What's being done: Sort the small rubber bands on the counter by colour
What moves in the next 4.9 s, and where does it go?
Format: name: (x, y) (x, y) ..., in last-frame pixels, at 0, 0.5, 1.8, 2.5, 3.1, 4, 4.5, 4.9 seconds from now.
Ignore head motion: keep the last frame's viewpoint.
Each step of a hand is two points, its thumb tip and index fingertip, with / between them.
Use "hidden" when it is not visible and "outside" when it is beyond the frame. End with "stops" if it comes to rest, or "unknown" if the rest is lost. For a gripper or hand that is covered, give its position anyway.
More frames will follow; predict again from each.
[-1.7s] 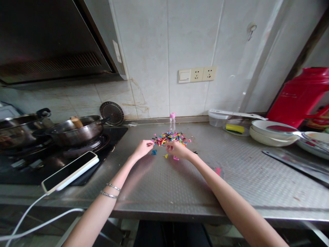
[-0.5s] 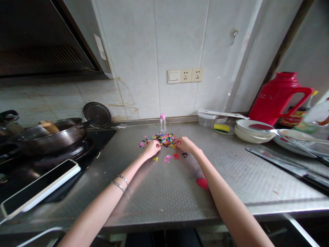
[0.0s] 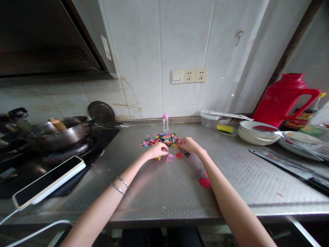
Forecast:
yellow rubber band: hidden hidden hidden (153, 143) (157, 150) hidden hidden hidden
left hand: (167, 153)/(168, 153) (158, 139)/(158, 142) (154, 148)/(151, 149) (154, 145)/(154, 146) (158, 150)/(157, 150) (155, 142)/(155, 144) stops
right hand: (181, 146)/(178, 145) (180, 145)/(179, 146) (181, 145)/(179, 145) (180, 145)/(176, 145) (176, 147)/(174, 146) (174, 141)/(173, 142) (174, 142)/(172, 141) (172, 142)/(170, 141)

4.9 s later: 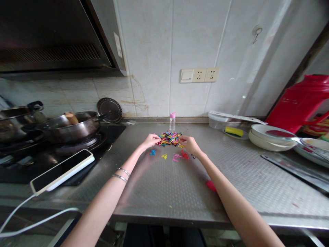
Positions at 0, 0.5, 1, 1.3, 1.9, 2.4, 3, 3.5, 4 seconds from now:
yellow rubber band: (179, 141) (166, 151) hidden hidden hidden hidden hidden hidden hidden
pink rubber band: hidden hidden (156, 142) (155, 141) (175, 151) hidden hidden hidden hidden
left hand: (162, 140)/(161, 142) (160, 144)/(161, 142) (156, 143)/(157, 143) (155, 142)/(156, 143) (175, 152)/(176, 152) (173, 147)/(173, 149) (160, 138)/(161, 140) (159, 138)/(160, 140) (155, 140)/(157, 141)
right hand: (179, 142)/(177, 140) (167, 152)/(164, 151) (177, 142)/(174, 143) (181, 141)/(179, 140) (186, 146)/(185, 146) (186, 145)/(185, 146) (179, 150)/(177, 152) (177, 149)/(175, 151) (173, 147)/(170, 147)

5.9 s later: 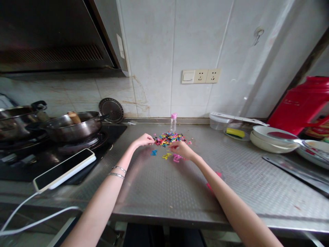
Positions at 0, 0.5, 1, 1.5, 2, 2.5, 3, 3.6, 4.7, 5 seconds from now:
pink rubber band: hidden (153, 144) (153, 143) (176, 156) hidden hidden hidden hidden hidden hidden
yellow rubber band: hidden hidden hidden hidden (181, 143) (170, 142) (170, 143) (171, 146) hidden hidden
left hand: (155, 142)/(154, 144) (153, 144)/(152, 145) (154, 143)/(154, 145) (177, 157)/(176, 158) (171, 146)/(171, 148) (171, 147)/(173, 142) (170, 145)/(170, 145) (171, 147)/(172, 148) (167, 144)/(166, 146) (164, 142)/(164, 144)
right hand: (173, 150)/(168, 149) (174, 147)/(170, 146) (185, 145)/(182, 144) (183, 147)/(180, 145) (183, 145)/(180, 143) (174, 144)/(172, 139) (174, 145)/(170, 140) (180, 142)/(177, 140) (189, 147)/(184, 143) (189, 147)/(184, 145)

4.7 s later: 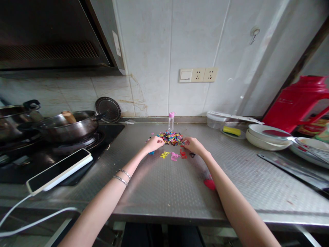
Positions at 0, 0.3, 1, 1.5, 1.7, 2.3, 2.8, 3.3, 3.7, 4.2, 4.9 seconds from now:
pink rubber band: hidden hidden hidden (148, 142) (147, 142) (147, 141) (173, 151) (173, 155) hidden hidden hidden
left hand: (164, 143)/(164, 145) (162, 141)/(162, 143) (153, 136)/(154, 138) (149, 141)/(148, 142) (146, 142)/(146, 141) (148, 141)/(148, 142) (171, 152)/(172, 153) (170, 154)/(172, 155) (167, 146)/(167, 147) (171, 145)/(171, 139) (168, 141)/(169, 140)
right hand: (186, 145)/(182, 142) (186, 146)/(182, 144) (184, 144)/(184, 146) (183, 145)/(183, 146) (184, 144)/(183, 146) (186, 143)/(184, 144) (188, 144)/(185, 144) (185, 145)/(183, 144) (185, 143)/(184, 144) (177, 141)/(176, 141) (177, 142)/(176, 143)

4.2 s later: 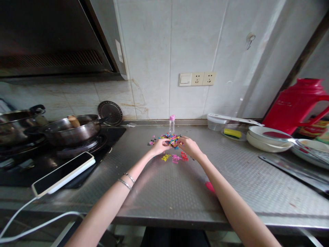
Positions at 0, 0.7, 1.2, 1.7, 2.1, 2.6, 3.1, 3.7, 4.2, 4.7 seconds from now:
pink rubber band: hidden hidden hidden (187, 144) (188, 145) (186, 144) (176, 153) hidden hidden hidden
left hand: (172, 148)/(172, 141) (170, 144)/(170, 143) (160, 140)/(160, 137) (155, 139)/(157, 137) (154, 139)/(157, 138) (154, 139)/(156, 139) (152, 140)/(153, 139) (149, 144)/(149, 144) (147, 145)/(149, 145) (149, 147)/(149, 147)
right hand: (179, 144)/(177, 144) (178, 145)/(177, 146) (181, 152)/(178, 154) (193, 143)/(191, 142) (191, 145)/(191, 145) (189, 143)/(189, 144) (180, 151)/(178, 153) (182, 148)/(179, 149) (185, 147)/(182, 147) (186, 146)/(184, 146)

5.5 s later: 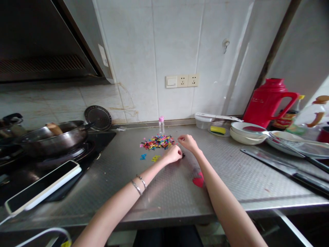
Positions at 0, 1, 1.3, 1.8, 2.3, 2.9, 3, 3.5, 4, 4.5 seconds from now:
black rubber band: hidden hidden (173, 142) (178, 141) (181, 156) hidden hidden hidden hidden hidden
pink rubber band: hidden hidden hidden hidden hidden hidden hidden (141, 145) (144, 144) (163, 156)
left hand: (180, 156)/(182, 157) (146, 145)/(146, 146) (145, 146)/(146, 146) (143, 146)/(144, 146) (142, 146)/(143, 145) (142, 147)/(142, 146) (142, 147)/(141, 147) (141, 146)/(141, 147) (145, 144)/(145, 145) (162, 156)/(163, 157)
right hand: (180, 141)/(178, 141) (181, 144)/(176, 141) (178, 143)/(174, 143) (182, 142)/(176, 139) (177, 152)/(170, 148) (182, 144)/(176, 142) (182, 144)/(177, 142) stops

